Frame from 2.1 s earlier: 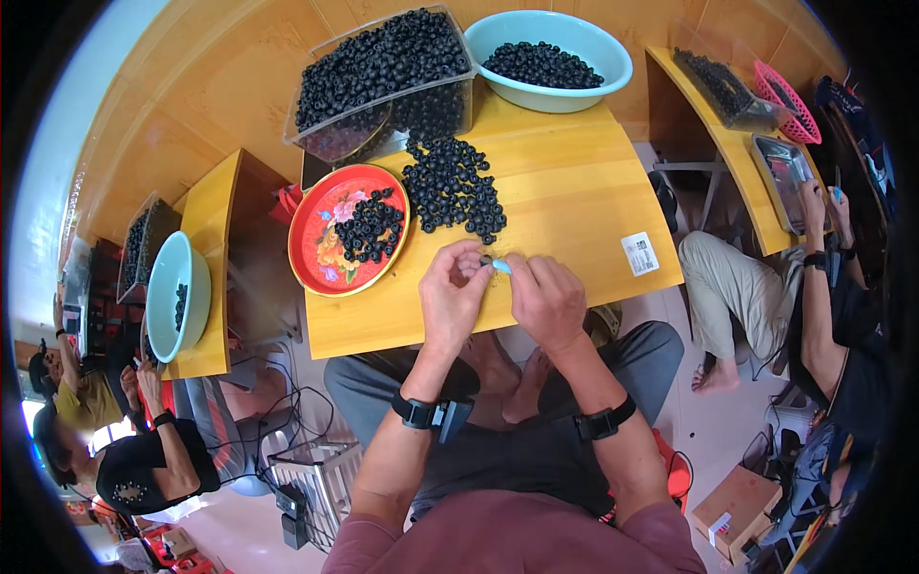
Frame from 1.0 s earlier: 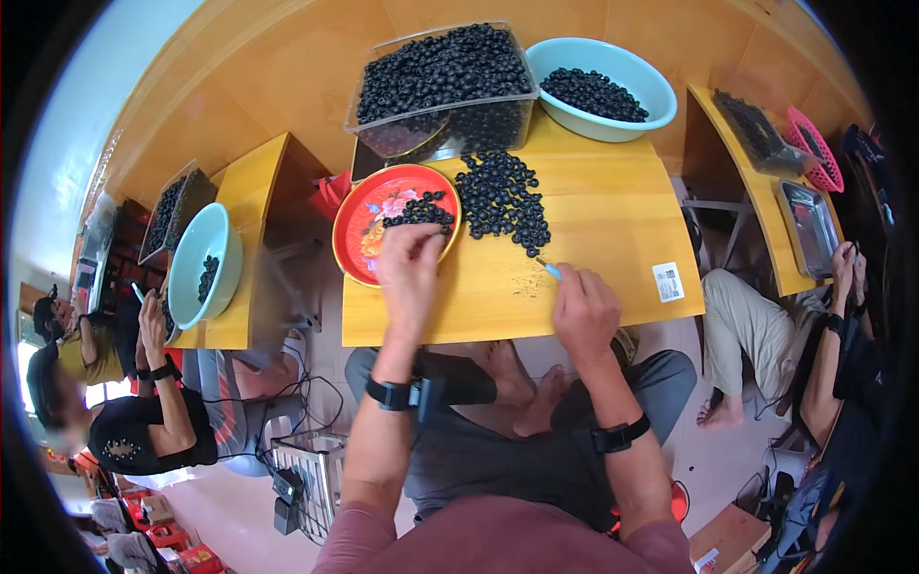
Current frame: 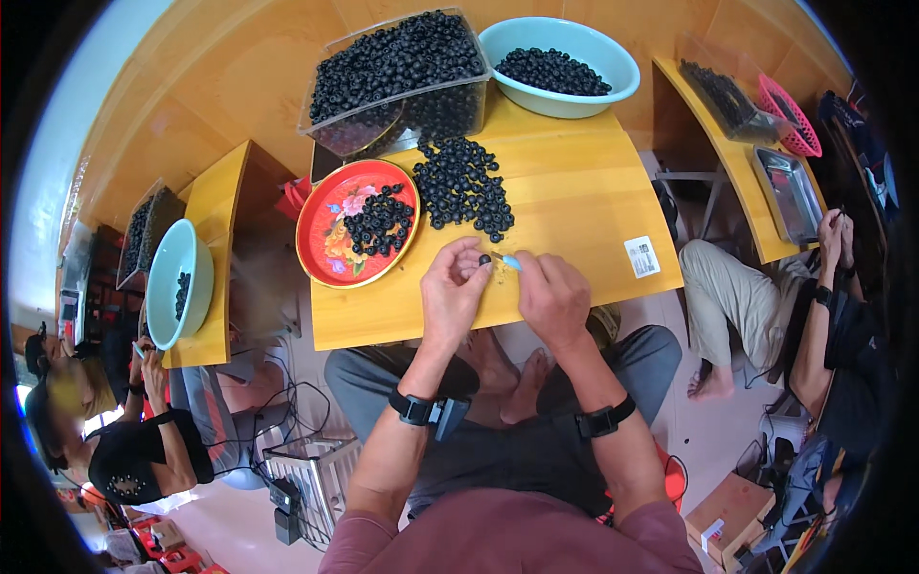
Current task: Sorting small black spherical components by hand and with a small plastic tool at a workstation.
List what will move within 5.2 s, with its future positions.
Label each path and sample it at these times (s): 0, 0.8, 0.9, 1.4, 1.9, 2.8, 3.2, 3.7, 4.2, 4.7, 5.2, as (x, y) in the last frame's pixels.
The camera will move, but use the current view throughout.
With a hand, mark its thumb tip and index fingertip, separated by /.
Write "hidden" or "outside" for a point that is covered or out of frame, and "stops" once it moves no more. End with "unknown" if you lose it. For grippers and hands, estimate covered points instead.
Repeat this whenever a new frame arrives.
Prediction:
small black bead: (495, 237) (495, 237) (495, 237) (495, 237) (484, 239) (491, 256) (494, 259) (488, 259) hidden hidden hidden
left hand: (488, 265)/(480, 244) (487, 267)/(478, 245) (483, 265)/(477, 249) (422, 233)/(421, 219) (489, 247)/(477, 235) (495, 264)/(489, 243) (497, 268)/(488, 244) (494, 265)/(482, 246) (412, 247)/(410, 236) (476, 237)/(470, 224) (481, 246)/(468, 228)

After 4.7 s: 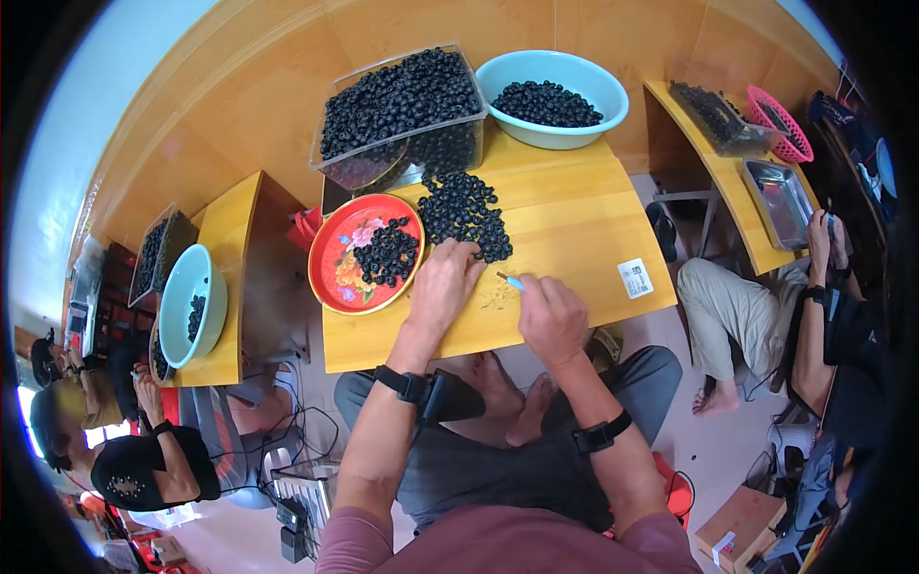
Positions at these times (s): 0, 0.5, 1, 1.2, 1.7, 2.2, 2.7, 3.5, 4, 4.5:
small black bead: hidden (478, 265) (469, 269) (473, 280) (486, 285) (496, 287) (489, 286) hidden hidden hidden
small black bead: hidden hidden hidden hidden hidden hidden hidden hidden (479, 267) (493, 283)
left hand: (479, 266)/(473, 254) (484, 274)/(471, 258) (470, 277)/(463, 264) (476, 285)/(475, 270) (489, 290)/(483, 278) (501, 295)/(491, 276) (494, 290)/(481, 273) (453, 263)/(447, 252) (483, 273)/(475, 265) (497, 288)/(492, 268)

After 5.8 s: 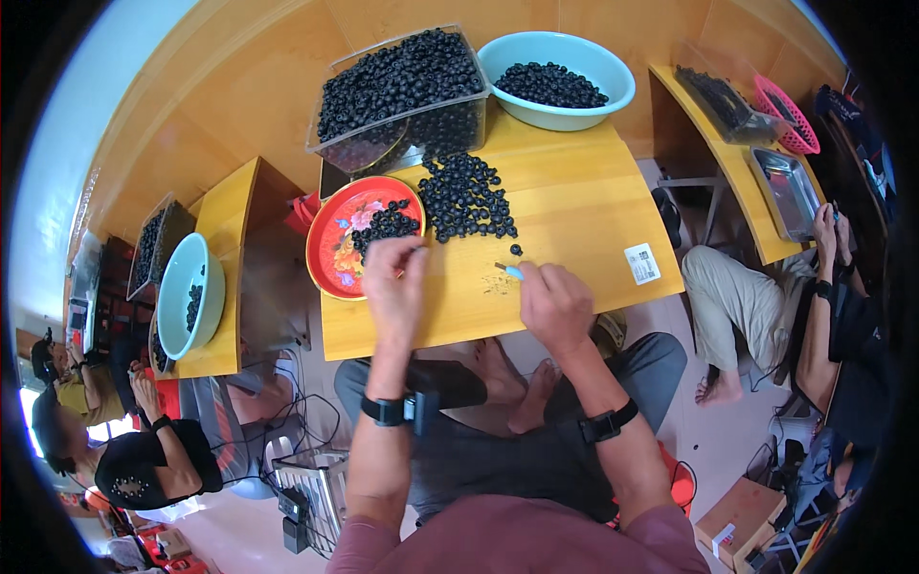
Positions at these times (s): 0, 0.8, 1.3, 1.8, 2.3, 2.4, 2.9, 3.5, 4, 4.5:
small blue-handled knife: (514, 273) (504, 284) (515, 271) (513, 276) (511, 278) (511, 277) (515, 270) (517, 270) (518, 270) (562, 245)
small black bead: (515, 250) (514, 249) (475, 263) (494, 273) (497, 273) (497, 273) (494, 274) (491, 277) hidden hidden
left hand: (421, 255)/(420, 244) (507, 255)/(511, 241) (477, 267)/(477, 257) (497, 278)/(490, 257) (500, 282)/(494, 259) (500, 283)/(492, 260) (500, 282)/(484, 259) (498, 280)/(493, 269) (403, 246)/(400, 229) (526, 210)/(510, 174)
right hand: (532, 278)/(529, 268) (519, 288)/(519, 282) (528, 279)/(526, 272) (529, 279)/(528, 273) (525, 281)/(524, 274) (524, 281)/(524, 274) (529, 279)/(529, 269) (530, 276)/(531, 270) (532, 276)/(530, 264) (563, 257)/(567, 245)

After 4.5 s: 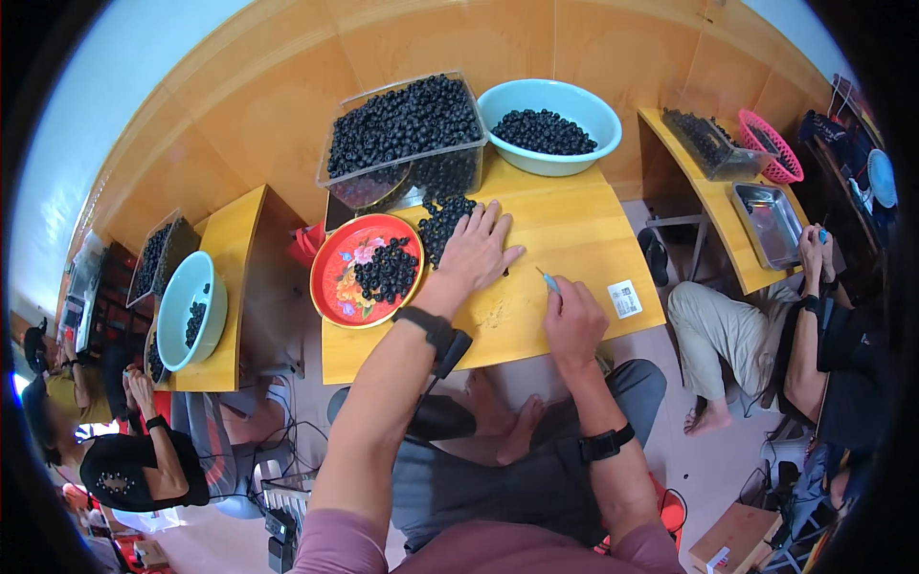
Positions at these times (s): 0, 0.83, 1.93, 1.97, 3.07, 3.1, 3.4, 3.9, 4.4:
small blue-handled knife: (550, 283) (544, 287) (542, 288) (539, 289) (500, 316) (501, 315) (506, 309) stops
loose pile of black beads: (449, 227) (474, 254) (453, 248) stops
left hand: (518, 250)/(504, 216) (476, 252)/(469, 229) (485, 313)/(480, 300) (485, 317)/(479, 304) (490, 320)/(477, 301) (489, 320)/(476, 301) (483, 316)/(476, 299) (480, 305)/(478, 296) (474, 304)/(473, 295)
right hand: (551, 294)/(554, 283) (550, 298)/(553, 286) (548, 300)/(551, 288) (547, 300)/(550, 288) (515, 319)/(513, 311) (515, 318)/(514, 310) (521, 315)/(520, 309) (520, 308)/(520, 305) (518, 307)/(519, 303)

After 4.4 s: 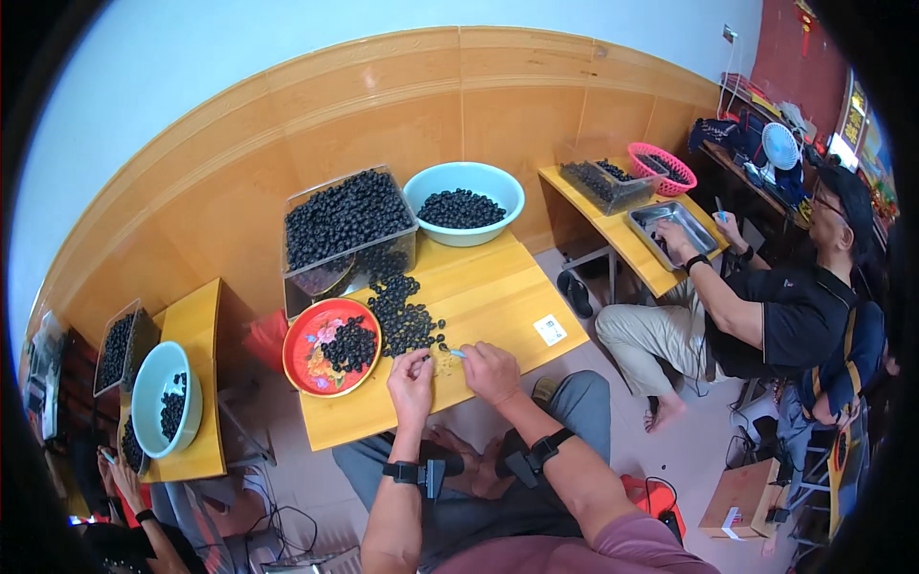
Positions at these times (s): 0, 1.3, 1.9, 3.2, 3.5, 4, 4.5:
small blue-handled knife: (457, 353) (468, 349) (552, 349) (663, 365) (603, 332) (585, 337) (550, 349)
left hand: (431, 360)/(428, 353) (370, 346)/(353, 327) (424, 395)/(403, 360) (421, 378)/(405, 357) (443, 350)/(426, 324) (446, 298)/(424, 279) (458, 360)/(452, 342)
right hand: (468, 355)/(468, 352) (475, 352)/(474, 346) (552, 354)/(549, 345) (659, 368)/(660, 355) (605, 337)/(604, 327) (582, 339)/(580, 330) (546, 348)/(546, 341)

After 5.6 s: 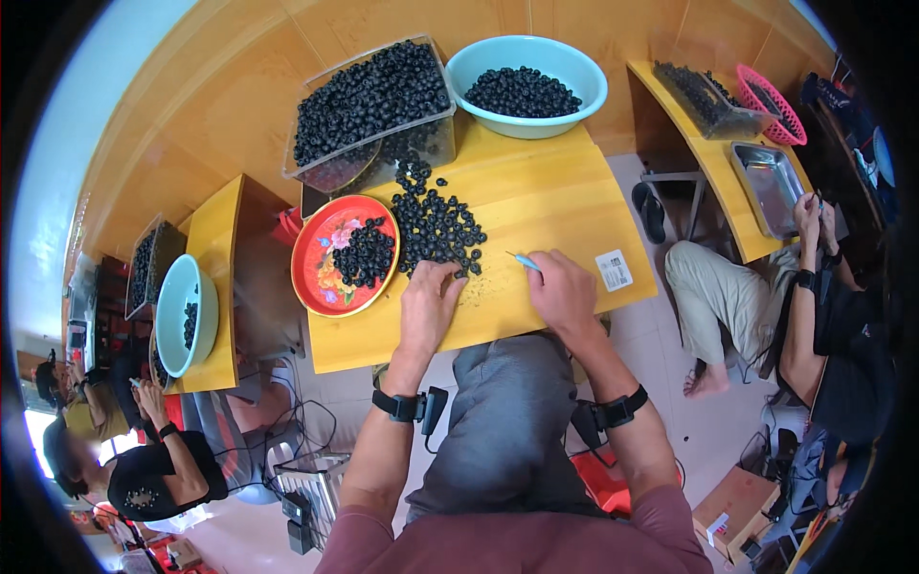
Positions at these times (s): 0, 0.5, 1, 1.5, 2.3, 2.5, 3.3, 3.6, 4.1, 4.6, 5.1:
small blue-handled knife: (526, 261) (505, 276) (491, 269) (504, 273) (490, 277) stops
small black bead: (459, 273) (457, 271) (439, 268) (468, 275) (476, 276) (475, 277) (452, 273) hidden hidden hidden hidden
small black bead: hidden hidden hidden hidden hidden hidden hidden hidden (442, 268) (470, 263) (472, 268)
left hand: (462, 281)/(455, 267) (462, 278)/(458, 263) (442, 275)/(436, 262) (472, 281)/(467, 269) (479, 284)/(469, 262) (480, 285)/(469, 263) (451, 279)/(448, 266) (378, 268)/(373, 257) (447, 277)/(440, 266) (470, 272)/(464, 263) (473, 276)/(466, 266)
right hand: (532, 267)/(533, 262) (510, 278)/(507, 273) (499, 273)/(493, 266) (509, 279)/(508, 266) stops

